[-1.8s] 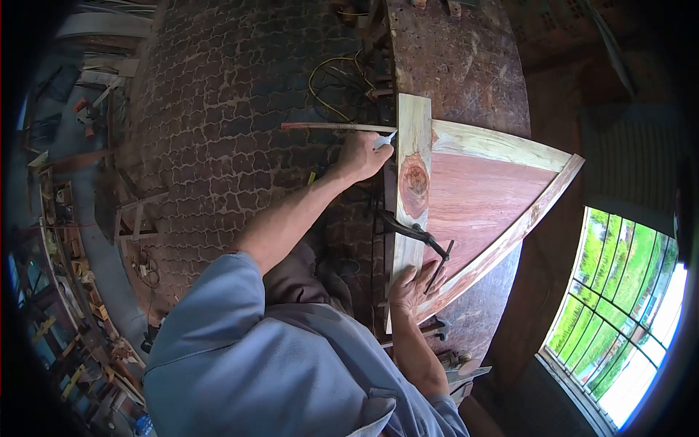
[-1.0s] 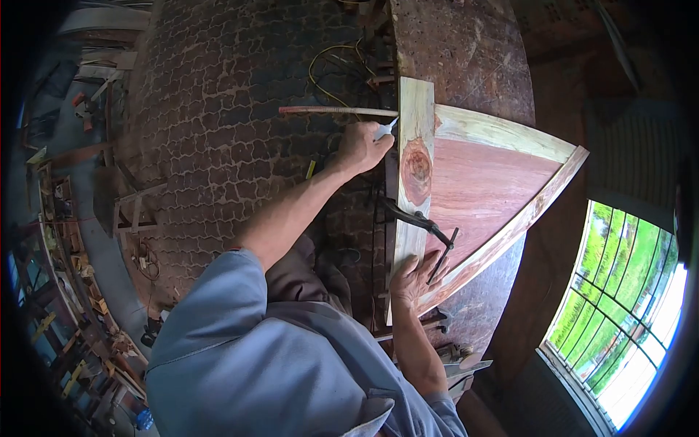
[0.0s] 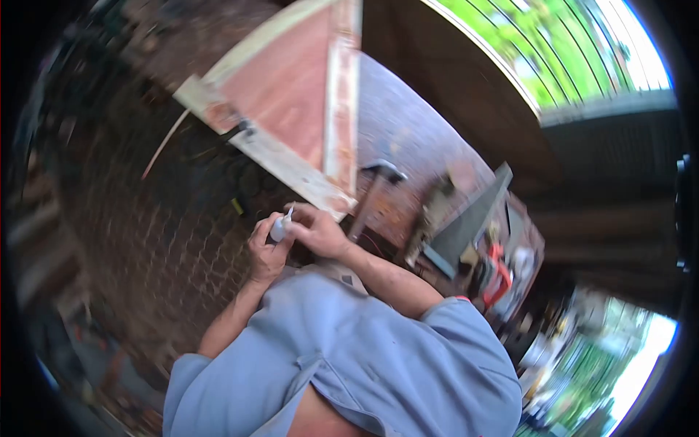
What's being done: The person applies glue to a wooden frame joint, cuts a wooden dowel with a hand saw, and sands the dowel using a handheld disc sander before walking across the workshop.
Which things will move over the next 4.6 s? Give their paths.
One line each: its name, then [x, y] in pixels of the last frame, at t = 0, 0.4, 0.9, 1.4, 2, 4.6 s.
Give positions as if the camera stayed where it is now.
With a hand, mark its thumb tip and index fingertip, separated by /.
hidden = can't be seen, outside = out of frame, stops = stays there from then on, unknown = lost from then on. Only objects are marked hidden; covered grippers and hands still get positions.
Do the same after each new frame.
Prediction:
small white glue bottle: [280, 228] [402, 231] [403, 200] hidden hidden hidden
left hand: [293, 234]/[279, 216] [360, 272]/[356, 257] [210, 208]/[202, 199] [168, 139]/[169, 139] [167, 149]/[169, 150] [203, 372]/[209, 371]
right hand: [288, 227]/[289, 210] [399, 233]/[410, 219] [394, 199]/[413, 191] [324, 206]/[333, 188] [275, 172]/[277, 141] [107, 363]/[110, 362]

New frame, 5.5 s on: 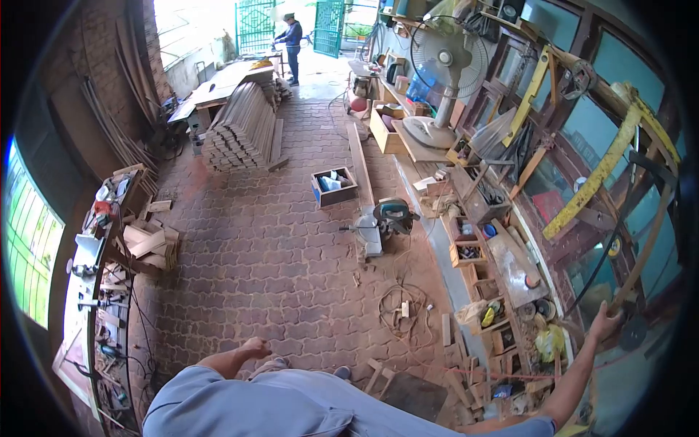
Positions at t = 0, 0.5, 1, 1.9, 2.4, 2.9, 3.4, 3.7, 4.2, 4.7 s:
wooden frame bow saw: [642, 253] [642, 246] [509, 328] [116, 310] [93, 361] [87, 407] hidden hidden hidden hidden
left hand: [272, 352]/[265, 342] [276, 358]/[268, 356] [259, 346]/[255, 344] [102, 334]/[103, 339] [91, 358]/[93, 357] [78, 388]/[78, 388] [90, 407]/[92, 407] [86, 404]/[90, 408] unknown
right hand: [606, 302]/[621, 309] [614, 271]/[612, 290] [382, 291]/[410, 287] [136, 275]/[134, 273] [97, 350]/[105, 361] [81, 380]/[82, 380] unknown

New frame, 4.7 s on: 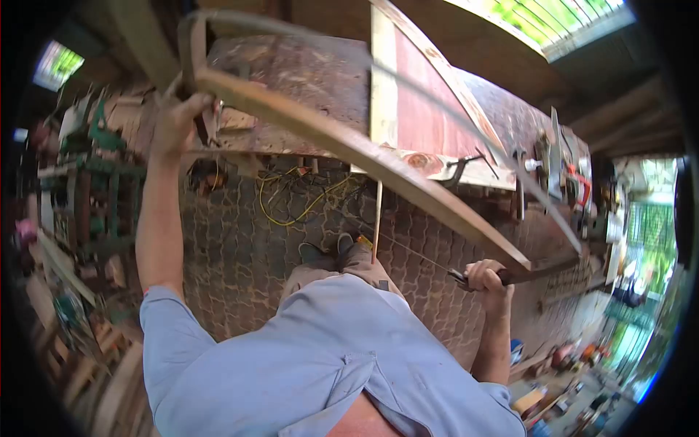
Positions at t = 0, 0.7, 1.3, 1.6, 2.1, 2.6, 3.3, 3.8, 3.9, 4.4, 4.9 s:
wooden frame bow saw: [371, 162] [560, 293] [351, 245] [387, 219] [403, 189] [428, 201] [440, 193] [439, 205] [435, 202] [433, 192] [432, 181]
left hand: [208, 95]/[214, 80] [346, 67]/[341, 65] [308, 140]/[310, 128] [313, 150]/[314, 139] [328, 149]/[358, 150] [396, 171]/[399, 168] [430, 187]/[427, 175] [413, 186]/[413, 180] [414, 182]/[414, 176] [415, 176]/[416, 173] [419, 167]/[422, 164]
right hand: [486, 273]/[488, 284] [420, 398]/[399, 394] [277, 315]/[251, 307] [361, 248]/[329, 245] [391, 170]/[369, 167] [387, 185]/[392, 180] [390, 192]/[382, 195] [387, 193]/[381, 197] stops

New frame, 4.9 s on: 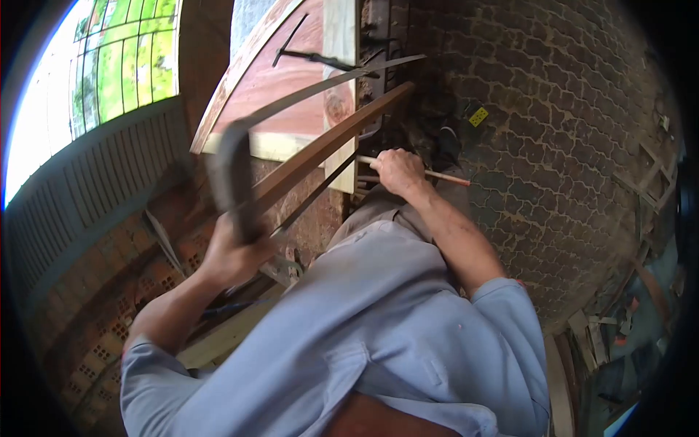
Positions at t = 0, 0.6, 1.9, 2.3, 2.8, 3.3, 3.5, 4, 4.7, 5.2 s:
wooden dowel with reddish end: [415, 170] [414, 171] [482, 252] [511, 269] [572, 247] [606, 221] [622, 178] [628, 43] hidden hidden
wooden frame bow saw: [322, 147] [318, 152] [187, 152] [259, 167] [265, 175] stops
left hand: [273, 241]/[265, 247] [267, 245]/[259, 252] [211, 313]/[208, 314] [270, 265]/[277, 269] [347, 246]/[346, 246] unknown
right hand: [371, 166]/[382, 169] [373, 163]/[383, 165] [480, 249]/[481, 251] [507, 262]/[505, 264] [567, 242]/[564, 245] [599, 237]/[595, 243] [614, 200]/[611, 206] [622, 54]/[619, 58] unknown

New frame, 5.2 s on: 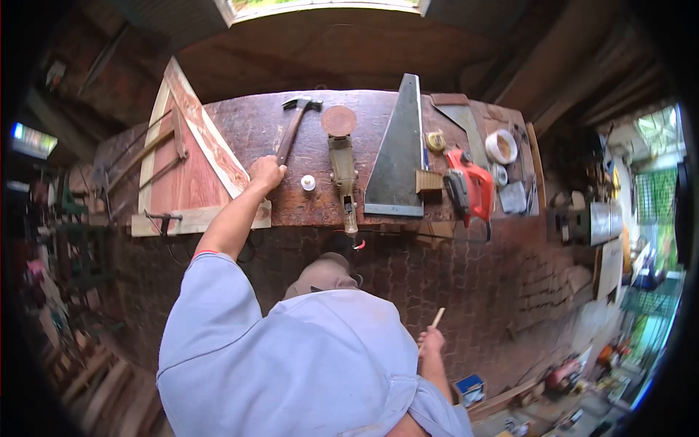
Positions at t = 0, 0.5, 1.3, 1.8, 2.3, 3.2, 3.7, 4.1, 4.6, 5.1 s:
small white glue bottle: [308, 182] [317, 166] [368, 140] [368, 140] [368, 140] [368, 140] [368, 140] [368, 140] hidden hidden
wooden dowel with reddish end: [434, 326] [446, 294] [446, 199] [413, 192] [413, 192] [413, 192] [403, 195] [285, 188] [263, 202] [285, 195]
handheld disc sander: [343, 167] [343, 167] [346, 169] [342, 168] [327, 194] [285, 230] [238, 264] [248, 242] [248, 233] [253, 228]
left hand: [282, 168]/[275, 165] [331, 165]/[319, 155] [367, 211]/[359, 211] [356, 161]/[333, 155] [317, 192]/[339, 181] [292, 225]/[291, 211] [236, 276]/[240, 239] [248, 281]/[260, 222] [254, 282]/[263, 221] [259, 283]/[271, 219]
right hand: [430, 326]/[427, 327] [439, 303]/[434, 305] [421, 206]/[422, 201] [418, 221]/[421, 208] [344, 253]/[334, 245] [341, 265]/[328, 242] [396, 196]/[399, 191] [286, 167]/[271, 188] [262, 170]/[253, 194] [277, 169]/[265, 180]

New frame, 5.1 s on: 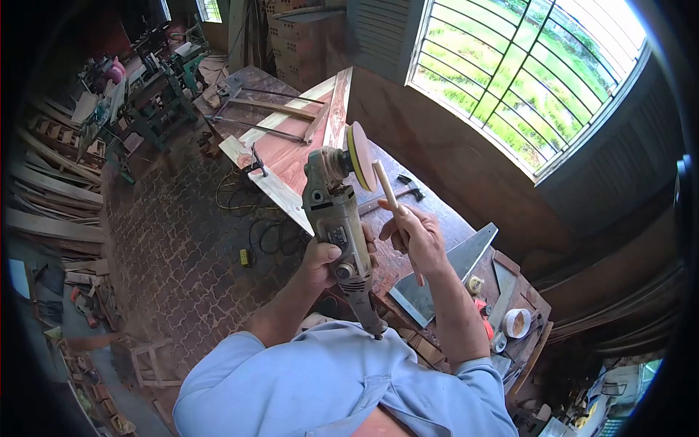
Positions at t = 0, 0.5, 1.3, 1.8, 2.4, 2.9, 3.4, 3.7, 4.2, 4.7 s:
wooden dowel with reddish end: [400, 222] [396, 222] [386, 224] [380, 223] [378, 220] [377, 223] [377, 224] [377, 224] [392, 215] hidden
handheld disc sander: [337, 227] [337, 225] [329, 224] [324, 224] [323, 221] [322, 222] [322, 224] [324, 224] [326, 225] [348, 232]
left hand: [334, 251]/[367, 230] [333, 251]/[367, 227] [326, 248]/[359, 223] [321, 247]/[355, 224] [320, 244]/[354, 224] [319, 245]/[353, 224] [321, 245]/[353, 224] [323, 244]/[354, 223] [322, 244]/[357, 227] [333, 227]/[362, 222]
right hand: [397, 208]/[382, 208] [395, 210]/[381, 207] [389, 207]/[373, 205] [378, 207]/[366, 203] [374, 209]/[368, 198] [374, 208]/[369, 197] [375, 208]/[369, 197] [374, 209]/[370, 195] [384, 214]/[386, 203] [352, 293]/[363, 286]

